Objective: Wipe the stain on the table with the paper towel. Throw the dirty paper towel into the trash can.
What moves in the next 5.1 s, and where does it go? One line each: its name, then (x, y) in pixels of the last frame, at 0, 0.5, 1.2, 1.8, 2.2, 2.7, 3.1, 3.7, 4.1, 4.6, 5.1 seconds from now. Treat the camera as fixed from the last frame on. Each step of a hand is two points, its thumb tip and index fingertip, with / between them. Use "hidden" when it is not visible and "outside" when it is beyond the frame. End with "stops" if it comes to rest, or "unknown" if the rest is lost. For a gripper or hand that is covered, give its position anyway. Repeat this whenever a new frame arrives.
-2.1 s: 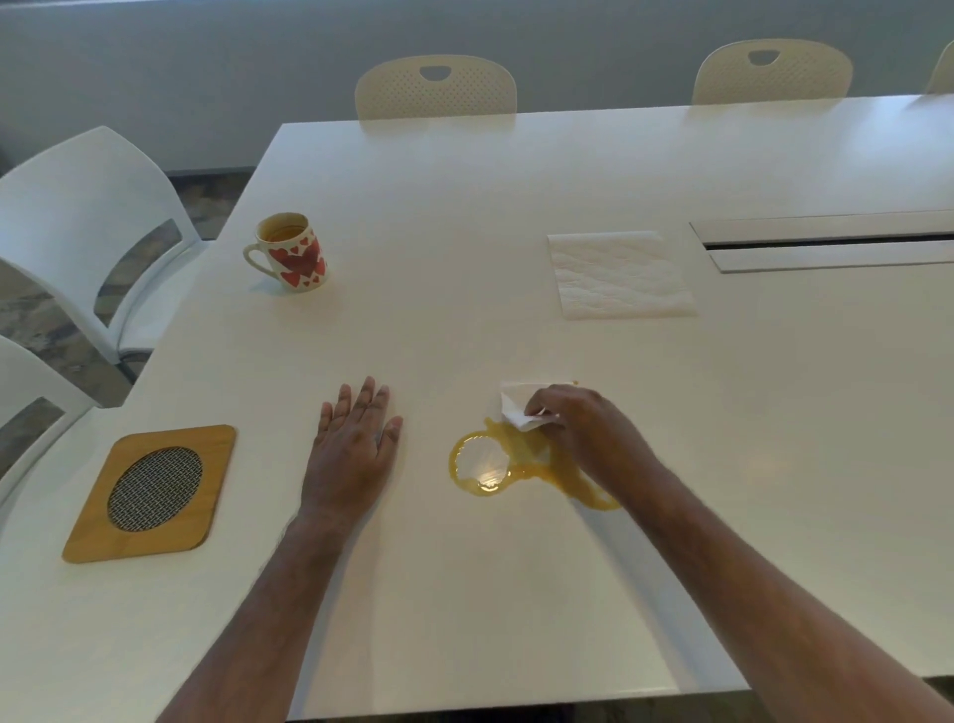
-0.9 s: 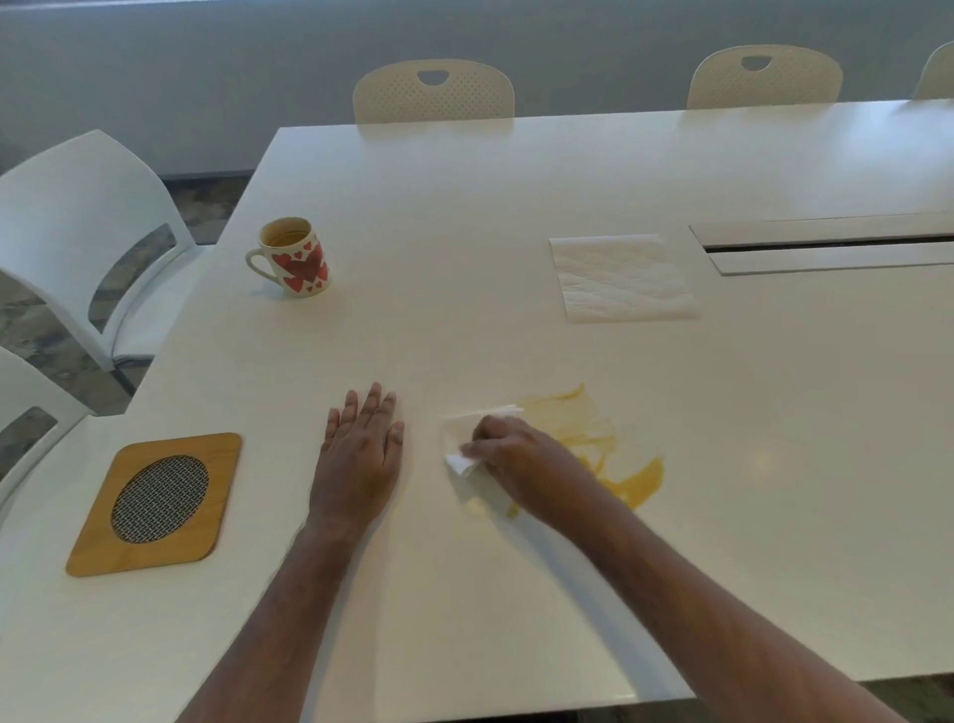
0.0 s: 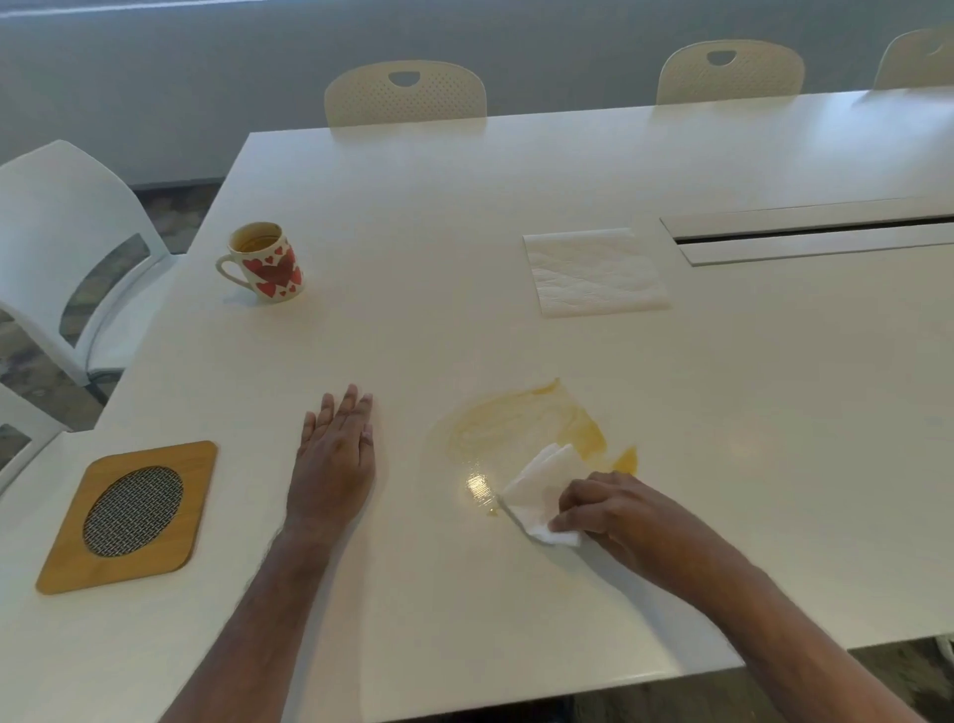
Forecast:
stained folded paper towel: (546, 493) (565, 480) (469, 424) (504, 406) (591, 399) (544, 461) (530, 421) (446, 396) (365, 389) (222, 441) (84, 585)
left hand: (358, 431)/(363, 399) (359, 432)/(364, 398) (359, 433)/(364, 399) (359, 431)/(364, 398) (359, 430)/(364, 399) (361, 432)/(365, 401) (357, 446)/(365, 410) (312, 507)/(294, 470) (189, 564)/(163, 521) outside outside
right hand: (582, 529)/(555, 529) (601, 523)/(569, 512) (497, 449)/(471, 447) (548, 411)/(522, 411) (620, 425)/(598, 414) (591, 466)/(575, 470) (583, 411)/(569, 394) (488, 401)/(473, 381) (343, 414)/(325, 407) (20, 540)/(12, 523) outside

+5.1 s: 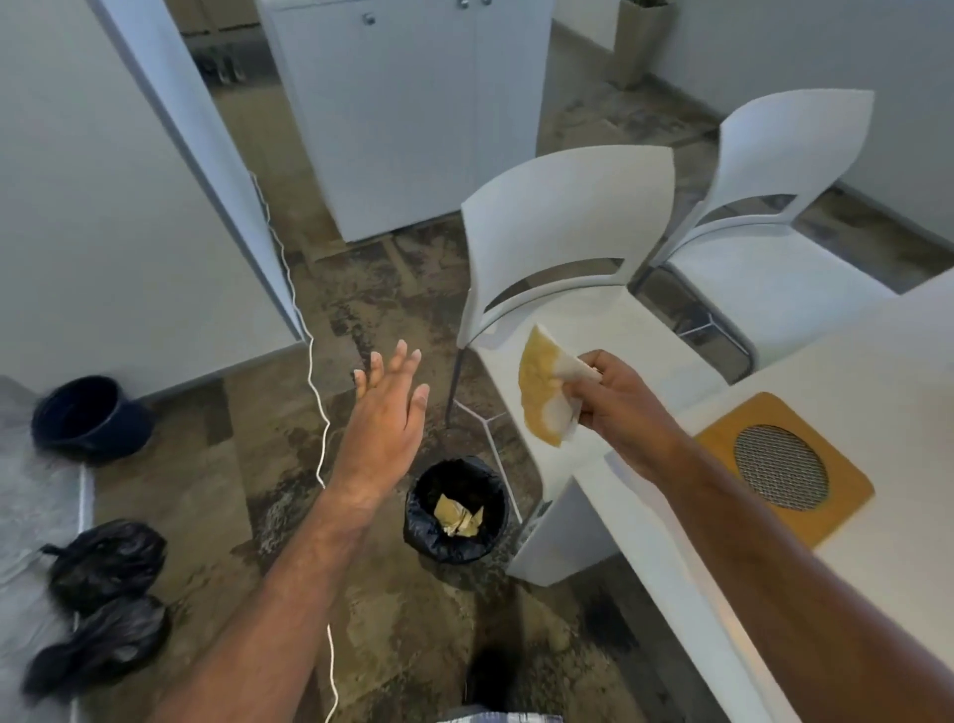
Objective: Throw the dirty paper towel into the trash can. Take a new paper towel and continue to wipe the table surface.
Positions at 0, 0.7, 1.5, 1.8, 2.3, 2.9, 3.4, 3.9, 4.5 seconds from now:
stained folded paper towel: (550, 383) (472, 434) (463, 508) (463, 508) (463, 508) hidden hidden hidden hidden
left hand: (422, 384)/(415, 349) (379, 388)/(370, 355) (442, 368)/(437, 336) (530, 366)/(527, 327) (677, 406)/(674, 357) (895, 514)/(899, 464) outside outside outside
right hand: (569, 389)/(565, 381) (471, 410)/(461, 402) (491, 409)/(495, 399) (560, 392)/(569, 377) (733, 433)/(760, 389) outside outside outside outside

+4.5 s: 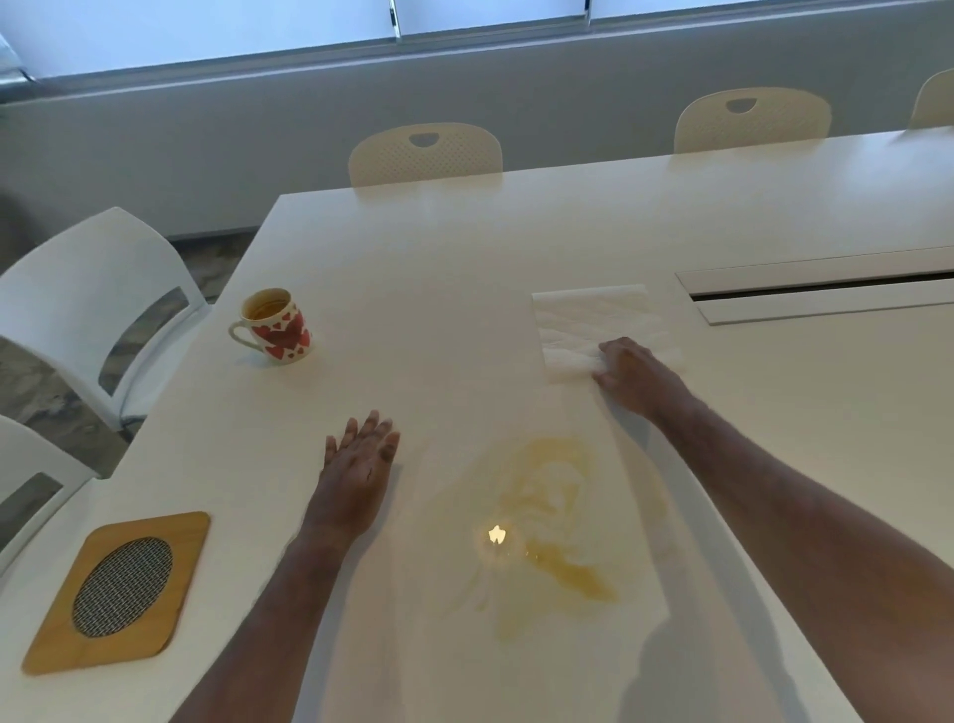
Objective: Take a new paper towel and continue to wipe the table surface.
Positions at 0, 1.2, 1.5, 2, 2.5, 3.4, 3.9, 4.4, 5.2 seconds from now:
white paper towel sheet: (599, 328) (482, 351) (474, 397) (475, 431) (461, 427) (473, 446) (495, 485) (503, 473) (517, 467)
left hand: (389, 439)/(389, 420) (385, 382)/(401, 384) (397, 400)/(405, 395) (457, 419)/(446, 433) (470, 424)/(452, 423) (431, 424)/(433, 417) (443, 454)/(444, 443) (454, 443)/(459, 438) (439, 451)/(431, 431)
right hand: (603, 378)/(607, 362) (508, 331)/(513, 294) (524, 349)/(533, 334) (487, 411)/(493, 418) (482, 408)/(472, 419) (494, 430)/(486, 412) (512, 451)/(494, 442) (541, 448)/(519, 457) (525, 453)/(510, 449)

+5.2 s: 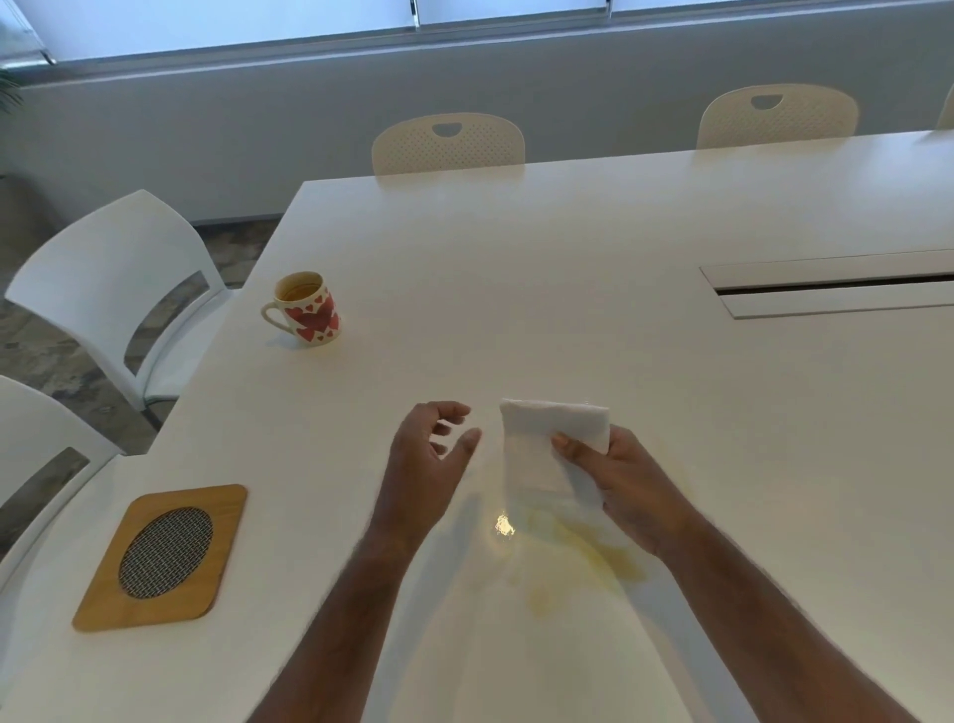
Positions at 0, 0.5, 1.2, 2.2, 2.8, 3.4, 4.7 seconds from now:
white paper towel sheet: (552, 449) (525, 395) (452, 482) (450, 460) (509, 484) (491, 518) (482, 537)
left hand: (474, 432)/(467, 412) (387, 453)/(372, 417) (373, 460)/(362, 425) (370, 460)/(361, 425) (372, 462)/(362, 425) (373, 463)/(364, 427) (396, 460)/(388, 423)
right hand: (560, 435)/(544, 431) (558, 406)/(529, 378) (462, 499)/(434, 472) (458, 478)/(433, 452) (540, 499)/(494, 489) (523, 535)/(473, 519) (514, 554)/(461, 537)

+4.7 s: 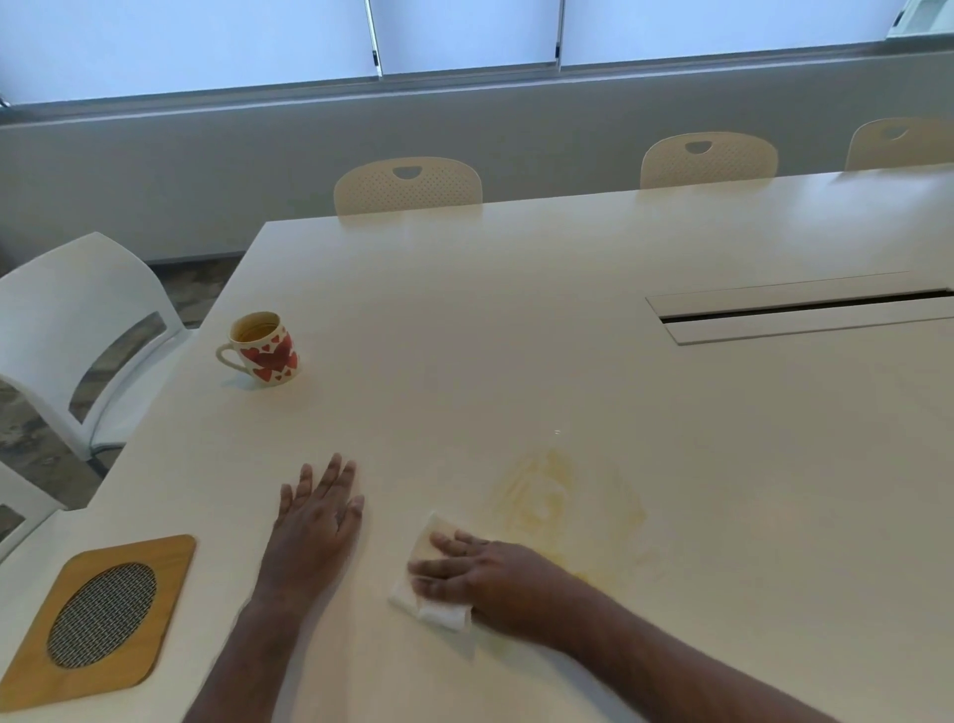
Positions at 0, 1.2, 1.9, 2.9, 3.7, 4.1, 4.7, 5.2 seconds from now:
white paper towel sheet: (441, 572) (492, 483) (500, 493) (546, 493) (571, 534) (623, 511) (595, 555) (630, 536)
right hand: (474, 589)/(420, 574) (495, 504)/(483, 495) (522, 517)/(492, 507) (550, 517)/(534, 514) (587, 562)/(558, 549) (636, 549)/(611, 518) (624, 589)/(578, 569) (636, 568)/(617, 542)

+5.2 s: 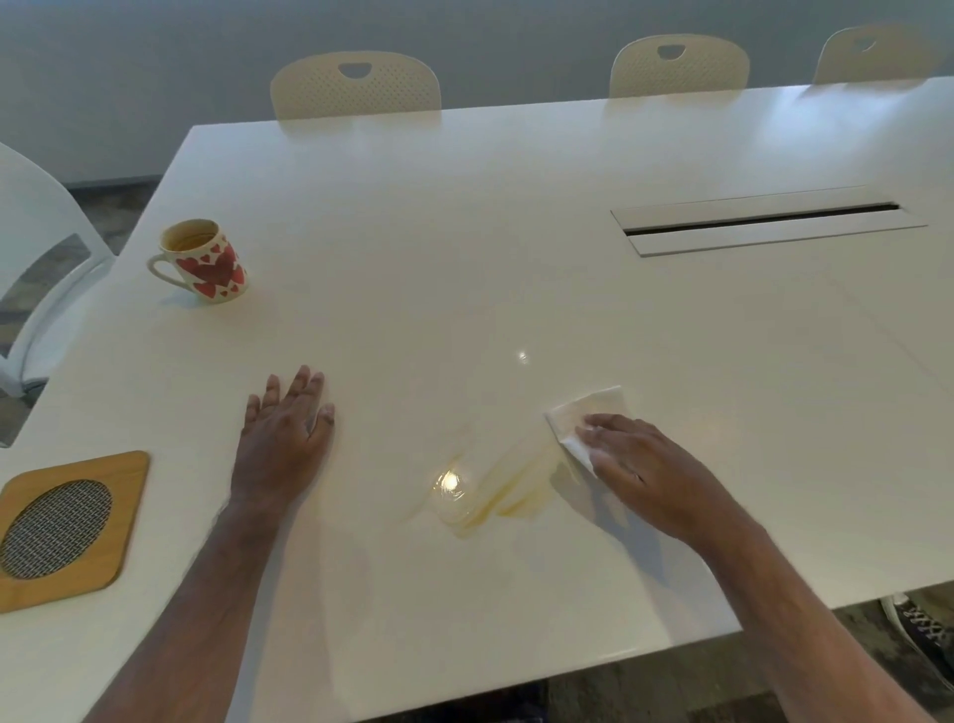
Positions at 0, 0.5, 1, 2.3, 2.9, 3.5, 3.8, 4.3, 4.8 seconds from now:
white paper towel sheet: (589, 426) (591, 430) (497, 468) (497, 385) (462, 483) (458, 505) (525, 442) (573, 368) (549, 448)
right hand: (593, 452)/(576, 434) (606, 443)/(592, 432) (511, 495)/(498, 490) (503, 404)/(492, 397) (480, 511)/(482, 505) (475, 520)/(466, 523) (540, 466)/(531, 463) (586, 383)/(584, 393) (585, 469)/(567, 481)

